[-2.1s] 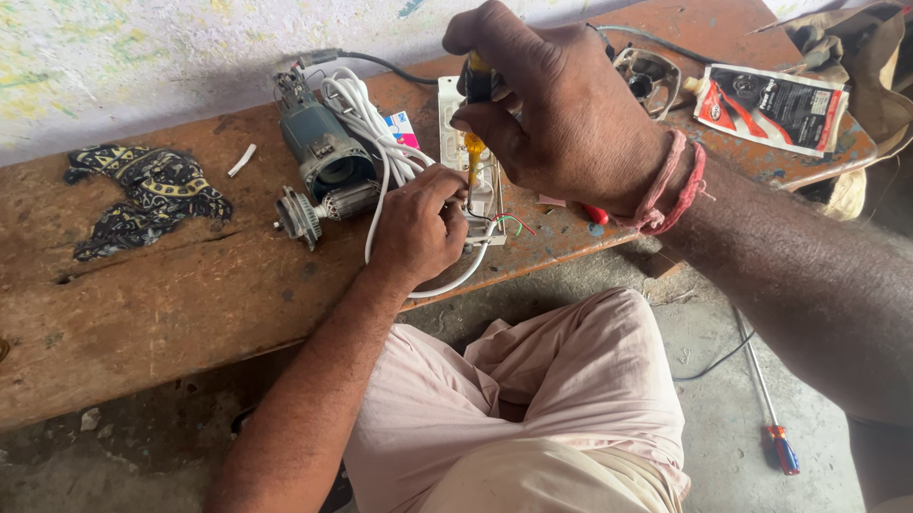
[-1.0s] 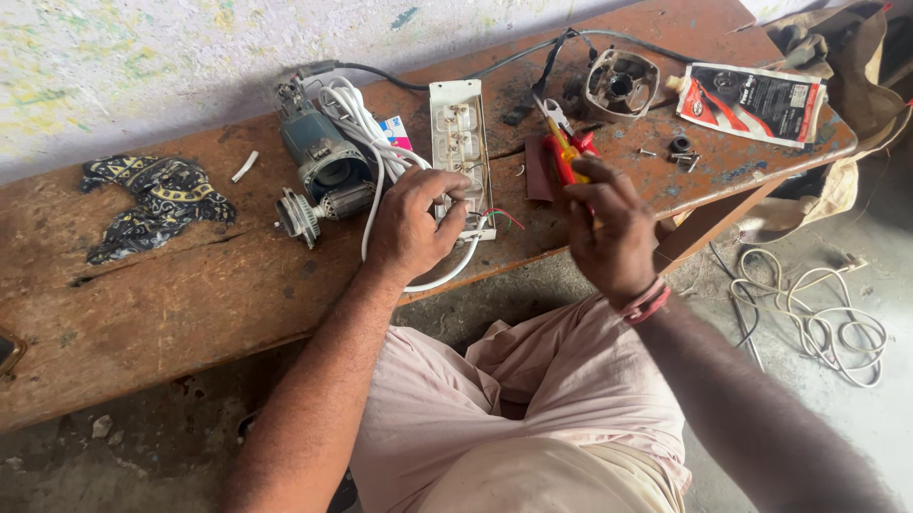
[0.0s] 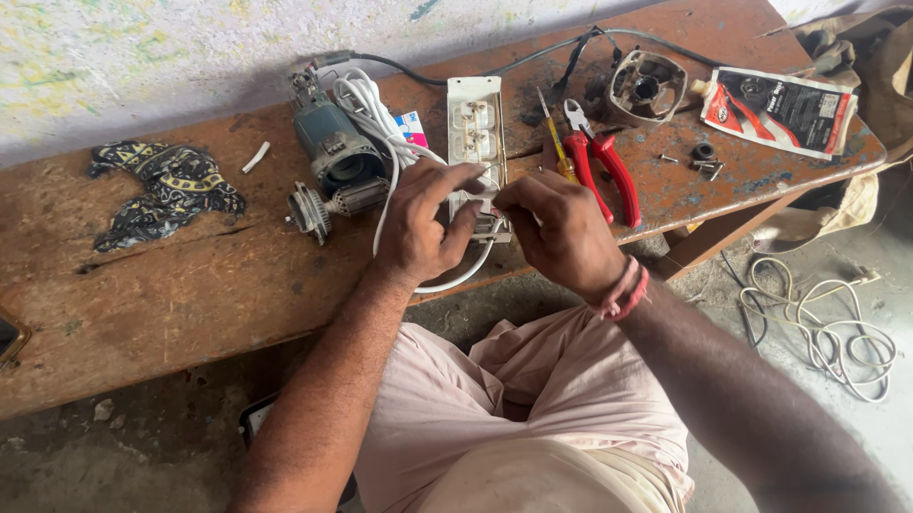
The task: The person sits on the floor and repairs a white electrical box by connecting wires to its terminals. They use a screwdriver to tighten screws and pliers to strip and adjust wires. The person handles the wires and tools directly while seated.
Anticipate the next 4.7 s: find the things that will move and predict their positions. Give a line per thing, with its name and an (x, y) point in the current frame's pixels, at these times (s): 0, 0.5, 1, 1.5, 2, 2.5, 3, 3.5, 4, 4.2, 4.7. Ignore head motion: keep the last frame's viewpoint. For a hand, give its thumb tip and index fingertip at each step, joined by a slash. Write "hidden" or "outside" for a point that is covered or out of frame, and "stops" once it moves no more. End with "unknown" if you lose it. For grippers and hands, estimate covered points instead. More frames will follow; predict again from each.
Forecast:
left hand: (474, 204)/(476, 172) (489, 217)/(487, 182) (492, 218)/(485, 204) (479, 214)/(485, 212) (474, 217)/(482, 216) (490, 213)/(488, 210) (488, 216)/(490, 206) (460, 209)/(461, 201) (472, 224)/(467, 211) (467, 217)/(469, 203) (476, 226)/(464, 210)
right hand: (508, 207)/(505, 202) (489, 212)/(497, 205) (503, 209)/(501, 199) (499, 217)/(509, 204) (488, 222)/(497, 197) (517, 191)/(512, 195) (507, 223)/(506, 195) (503, 202)/(511, 200) (505, 204)/(513, 202) stops

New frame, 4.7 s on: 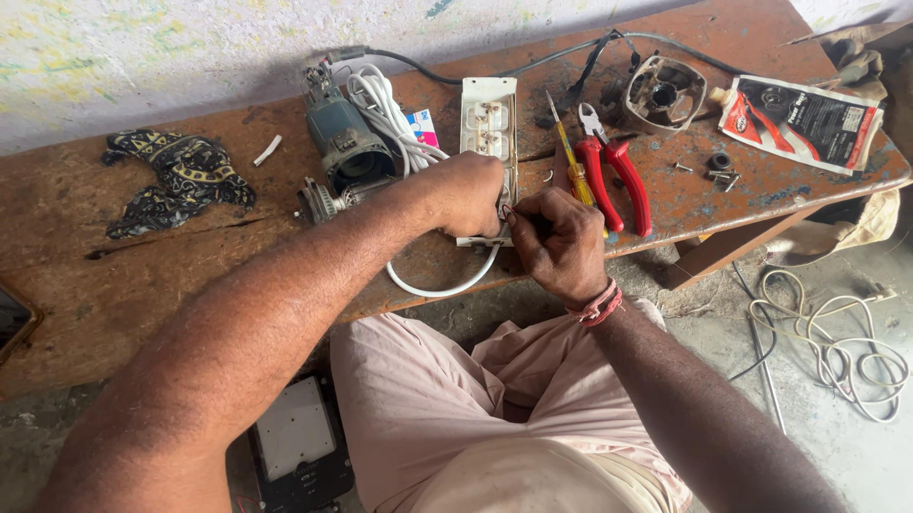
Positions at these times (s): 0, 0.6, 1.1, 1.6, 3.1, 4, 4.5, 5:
left hand: (485, 230)/(474, 213) (484, 222)/(478, 207) (486, 224)/(475, 211) (472, 213)/(468, 215) (470, 251)/(466, 243) (459, 244)/(458, 226) (450, 250)/(454, 229) (447, 251)/(455, 230)
right hand: (516, 216)/(523, 215) (518, 220)/(522, 215) (520, 219)/(523, 217) (519, 215)/(524, 212) (490, 243)/(485, 225) (511, 208)/(511, 207) (528, 196)/(539, 182) (501, 207)/(499, 202)

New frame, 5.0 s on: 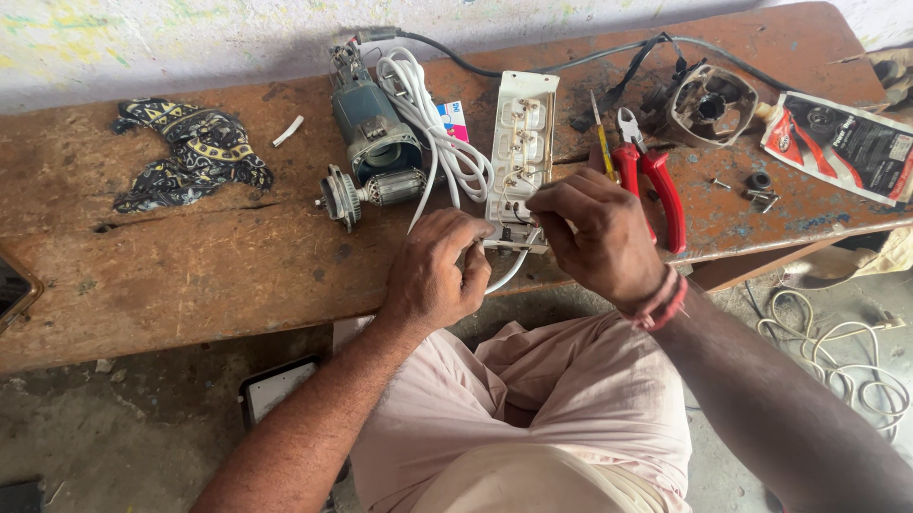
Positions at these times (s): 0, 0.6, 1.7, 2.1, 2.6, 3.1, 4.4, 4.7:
left hand: (474, 251)/(485, 230) (485, 224)/(491, 215) (517, 210)/(506, 210) (502, 219)/(503, 221) (493, 228)/(510, 211) (486, 223)/(504, 213) (528, 215)/(542, 171) (543, 230)/(560, 186)
right hand: (536, 210)/(536, 206) (532, 222)/(541, 210) (532, 224)/(540, 217) (536, 223)/(540, 214) (545, 224)/(547, 217) (548, 228)/(544, 218) (556, 216)/(562, 210) (554, 217)/(566, 211)

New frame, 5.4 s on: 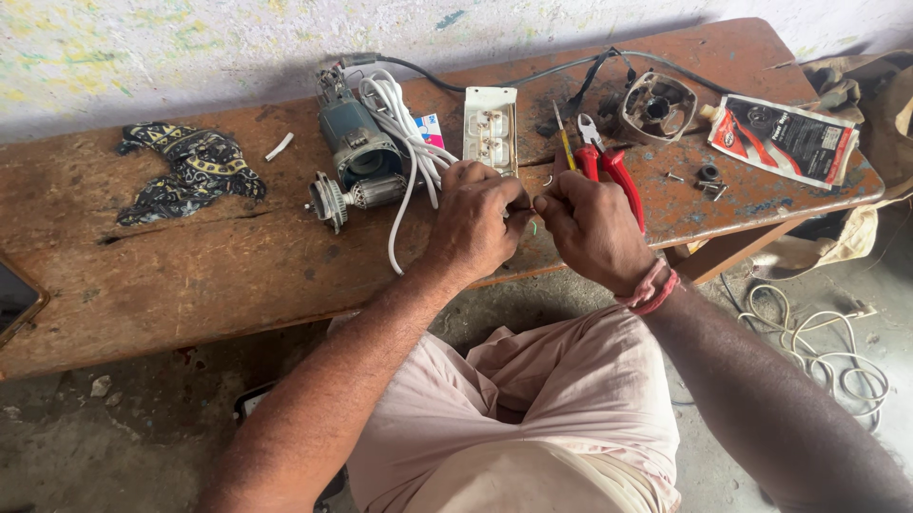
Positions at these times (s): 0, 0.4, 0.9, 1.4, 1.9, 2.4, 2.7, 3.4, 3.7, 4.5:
red-handled cutting pliers: (603, 161) (603, 161) (603, 161) (603, 161) (603, 161) (603, 161) (597, 160) (604, 162) (639, 187) (568, 248)
right hand: (539, 202)/(549, 207) (541, 188)/(547, 220) (555, 204)/(551, 198) (546, 204)/(548, 199) (542, 204)/(555, 192) (560, 180)/(555, 177) (585, 206)/(614, 190) (607, 200)/(616, 192) (625, 239)/(619, 193) (569, 288)/(583, 255)

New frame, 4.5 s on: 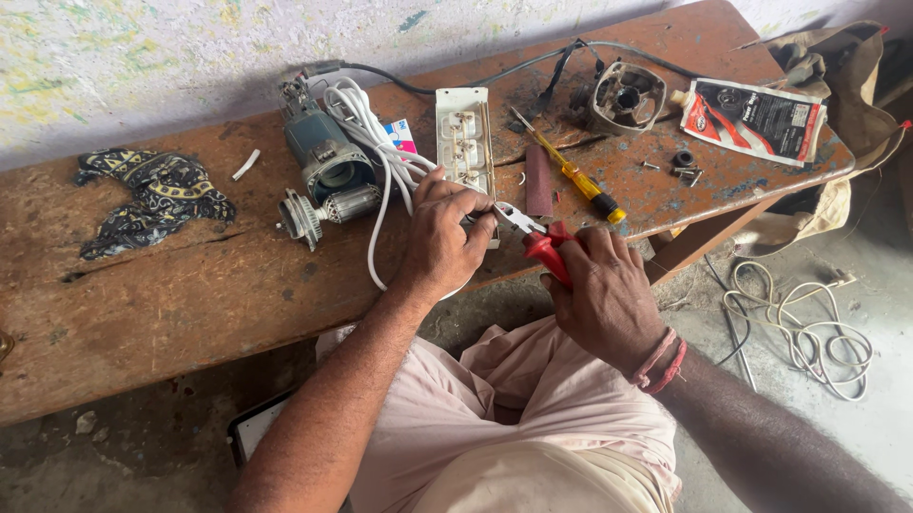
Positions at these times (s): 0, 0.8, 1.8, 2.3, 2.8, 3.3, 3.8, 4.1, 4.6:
red-handled cutting pliers: (545, 247) (541, 261) (610, 172) (622, 181) stops
left hand: (492, 216)/(490, 208) (490, 216)/(491, 214) (495, 210)/(490, 203) (485, 218)/(481, 154) (495, 221)/(490, 211) (491, 222)/(486, 218) stops
right hand: (549, 286)/(561, 252) (548, 265)/(529, 277) (613, 195)/(628, 179) (485, 227)/(492, 202) (499, 200)/(515, 207) (500, 187)/(513, 213) (512, 214)/(518, 196) (512, 209)/(520, 196) (525, 185)/(519, 175)

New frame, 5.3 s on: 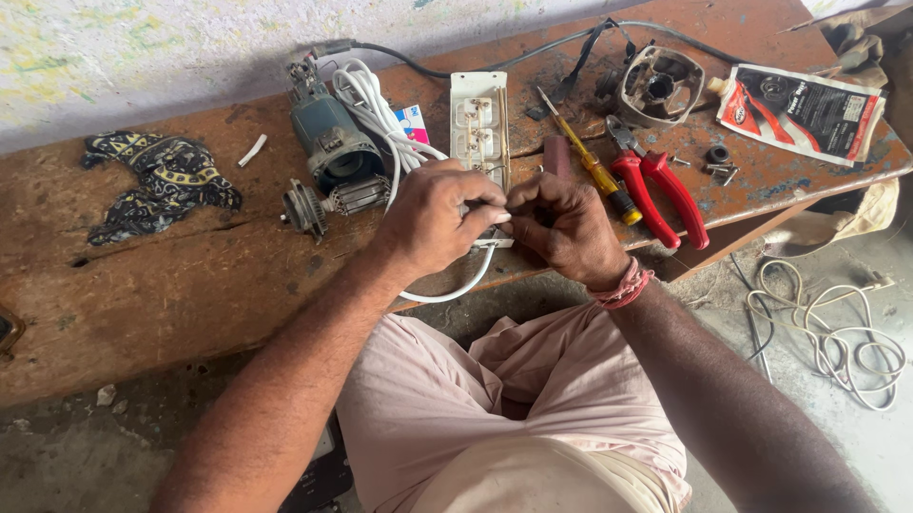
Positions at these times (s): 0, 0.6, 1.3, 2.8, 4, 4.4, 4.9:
red-handled cutting pliers: (651, 178) (651, 178) (651, 178) (651, 178) (667, 170) (567, 236) (606, 264)
left hand: (505, 215)/(497, 210) (458, 230)/(473, 224) (469, 230)/(472, 223) (485, 263)/(463, 234) (454, 250)/(449, 239) (575, 285)/(568, 268) (562, 298)/(553, 260)
right hand: (508, 227)/(509, 208) (527, 239)/(513, 228) (504, 257)/(503, 246) (514, 233)/(515, 223) (681, 204)/(701, 205) (645, 292)/(593, 267) (583, 306)/(564, 287)

